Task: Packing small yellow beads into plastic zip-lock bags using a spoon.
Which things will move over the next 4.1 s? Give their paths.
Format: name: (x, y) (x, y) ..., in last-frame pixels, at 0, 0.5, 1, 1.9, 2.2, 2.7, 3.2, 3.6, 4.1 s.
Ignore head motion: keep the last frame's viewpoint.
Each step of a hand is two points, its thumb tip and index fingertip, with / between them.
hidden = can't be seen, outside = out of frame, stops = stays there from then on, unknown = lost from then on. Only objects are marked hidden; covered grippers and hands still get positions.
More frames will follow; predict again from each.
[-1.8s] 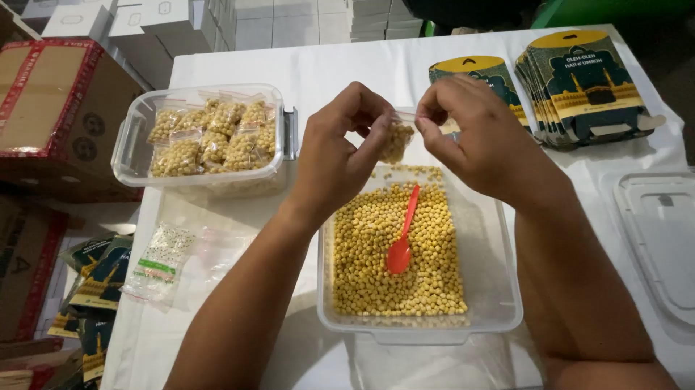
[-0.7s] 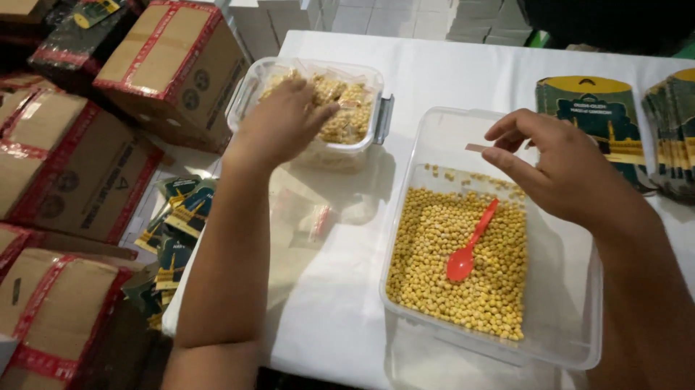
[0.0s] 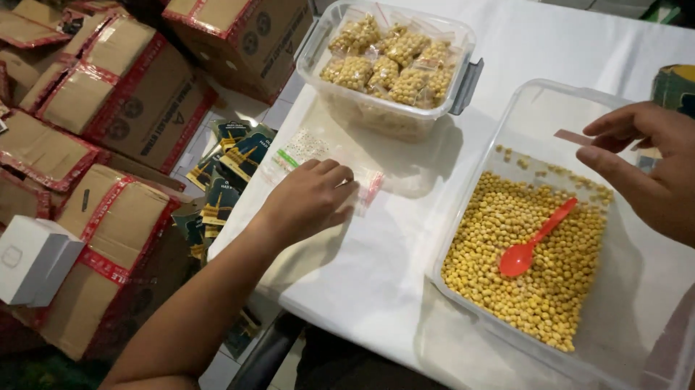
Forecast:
small clear zip-lock bag: (345, 195) (332, 170) (640, 120) (669, 137) (658, 132) (651, 137) (684, 133) (677, 145) (663, 137)
left hand: (351, 208)/(355, 188) (345, 158)/(351, 159) (625, 110)/(637, 116) (693, 131)/(645, 155) (667, 124)/(630, 136) (632, 139)/(621, 133) (656, 155)/outside (669, 141)/outside (661, 145)/outside
right hand: (582, 147)/(594, 130) (588, 149)/(600, 134) (655, 148)/(663, 158) (644, 146)/(658, 157) (652, 140)/(642, 147) (667, 145)/(679, 155) (678, 136)/outside (670, 123)/(694, 142) (664, 117)/outside

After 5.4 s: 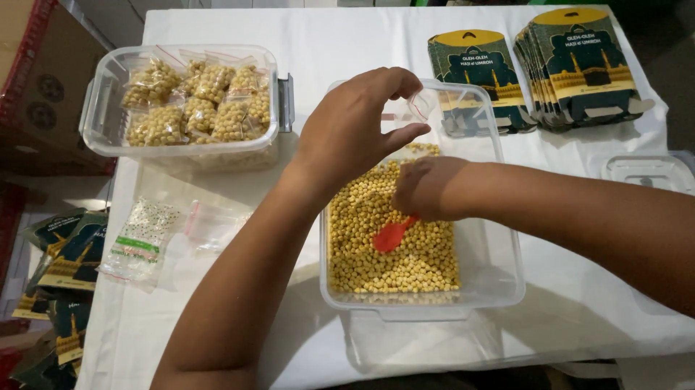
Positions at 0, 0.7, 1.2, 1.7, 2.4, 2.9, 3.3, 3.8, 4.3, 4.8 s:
red plastic spoon: (402, 227) (446, 236) (427, 218) (503, 97) (500, 97) (429, 204) (415, 238) (480, 148) (509, 86) (410, 198)
small clear zip-lock bag: (410, 108) (411, 110) (413, 112) (413, 117) (411, 123) (412, 104) (413, 99) (414, 108) (418, 116) (409, 96)
left hand: (426, 131)/(414, 91) (425, 132)/(416, 93) (430, 132)/(424, 95) (431, 139)/(425, 105) (434, 146)/(426, 107) (434, 117)/(419, 83) (434, 117)/(418, 78) (433, 128)/(425, 89) (438, 139)/(426, 95) (429, 110)/(415, 76)
right hand: (424, 197)/(435, 198) (453, 217)/(460, 228) (439, 204)/(441, 210) (523, 86)/(532, 79) (515, 87)/(529, 83) (444, 211)/(430, 192) (422, 226)/(428, 237) (502, 142)/(492, 141) (538, 69)/(543, 85) (431, 199)/(421, 192)

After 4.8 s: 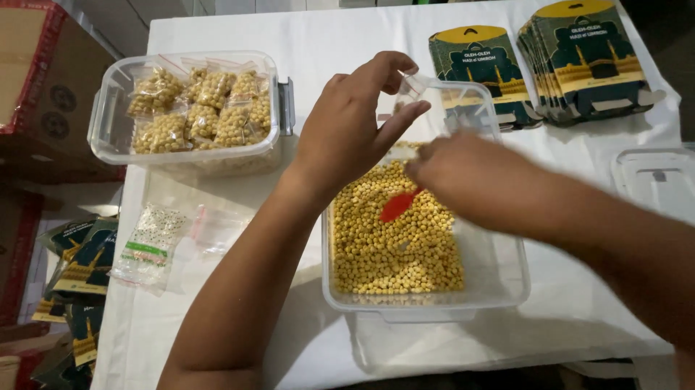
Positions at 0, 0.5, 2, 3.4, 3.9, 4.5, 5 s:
red plastic spoon: (410, 197) (404, 226) (517, 87) (417, 217) (507, 112) (494, 85) (414, 242)
small clear zip-lock bag: (406, 94) (400, 86) (413, 117) (402, 87) (411, 110) (410, 116) (411, 108)
left hand: (427, 108)/(412, 74) (422, 93)/(406, 60) (437, 136)/(427, 96) (425, 99)/(416, 63) (430, 129)/(422, 92) (429, 136)/(426, 94) (429, 124)/(416, 85)
right hand: (432, 197)/(422, 191) (417, 216)/(419, 227) (543, 72)/(549, 80) (435, 212)/(446, 224) (536, 106)/(532, 103) (524, 69)/(544, 89) (443, 230)/(418, 232)

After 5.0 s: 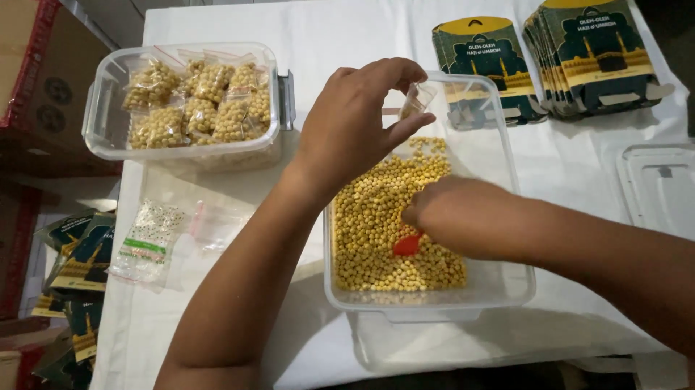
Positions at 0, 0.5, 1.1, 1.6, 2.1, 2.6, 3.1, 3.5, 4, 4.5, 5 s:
red plastic spoon: (416, 238) (428, 211) (511, 81) (521, 72) (414, 182) (394, 235) (502, 109) (504, 66) (403, 222) stops
small clear zip-lock bag: (415, 102) (408, 82) (411, 107) (416, 104) (415, 103) (409, 98) (404, 108) (403, 104) (405, 124) (412, 113) (422, 106)
left hand: (433, 118)/(420, 78) (431, 97)/(416, 60) (432, 126)/(427, 83) (434, 122)/(425, 83) (432, 117)/(426, 76) (427, 102)/(420, 66) (430, 127)/(424, 80) (431, 118)/(423, 75) (437, 130)/(413, 89) (421, 85)/(414, 87) (418, 89)/(413, 92)
right hand: (445, 226)/(420, 228) (441, 204)/(456, 215) (535, 67)/(546, 68) (557, 56)/(574, 78) (440, 177)/(442, 188) (416, 224)/(424, 232) (535, 101)/(532, 103) (547, 37)/(574, 66) (451, 105)/(442, 100) (437, 87)/(439, 91) (440, 83)/(441, 88)

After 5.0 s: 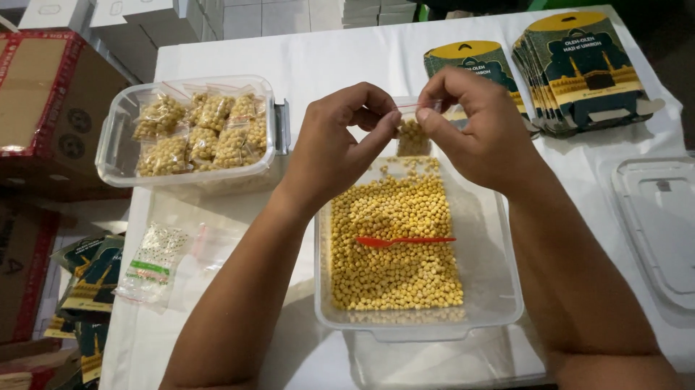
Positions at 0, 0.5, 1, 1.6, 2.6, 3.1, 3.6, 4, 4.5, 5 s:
small clear zip-lock bag: (410, 130) (408, 134) (388, 114) (137, 156) stops
small clear zip-lock bag: hidden hidden hidden hidden (217, 267) (271, 188) (408, 122) (409, 131) (404, 129) (410, 131)
left hand: (399, 117)/(396, 120) (401, 122)/(397, 122) (380, 122)/(358, 89) (104, 149)/(78, 124) (212, 272)/(206, 277) (250, 188)/(245, 176) (385, 107)/(365, 111) (417, 127)/(400, 146) (400, 126)/(395, 136) (410, 133)/(398, 138)
right hand: (422, 111)/(424, 115) (416, 120)/(420, 122) (405, 122)/(412, 116) (391, 156)/(394, 140) (388, 155)/(392, 141) (391, 177)/(387, 159) (420, 122)/(424, 129) (403, 141)/(417, 146) (407, 137)/(407, 141) (416, 135)/(421, 142)

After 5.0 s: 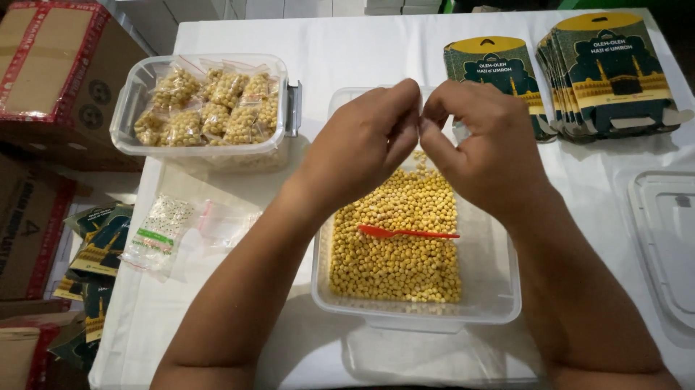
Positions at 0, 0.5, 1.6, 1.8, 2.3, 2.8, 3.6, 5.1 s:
red plastic spoon: (401, 233) (401, 233) (401, 233) (401, 233) (375, 220) (379, 202) (428, 201) (442, 195)
small clear zip-lock bag: (419, 119) (427, 120) (421, 104) (406, 99) (413, 108) (413, 111) (410, 117) (408, 117)
left hand: (420, 121)/(407, 125) (423, 130)/(412, 128) (428, 124)/(427, 80) (423, 116)/(413, 83) (424, 129)/(412, 99) (425, 131)/(412, 97) (422, 134)/(415, 101) (431, 130)/(420, 96)
right hand: (425, 124)/(430, 131) (421, 120)/(423, 125) (449, 98)/(438, 124) (436, 170)/(435, 188) (413, 226)/(380, 213) (424, 172)/(421, 165) (440, 199)/(453, 206) (465, 192)/(463, 194)

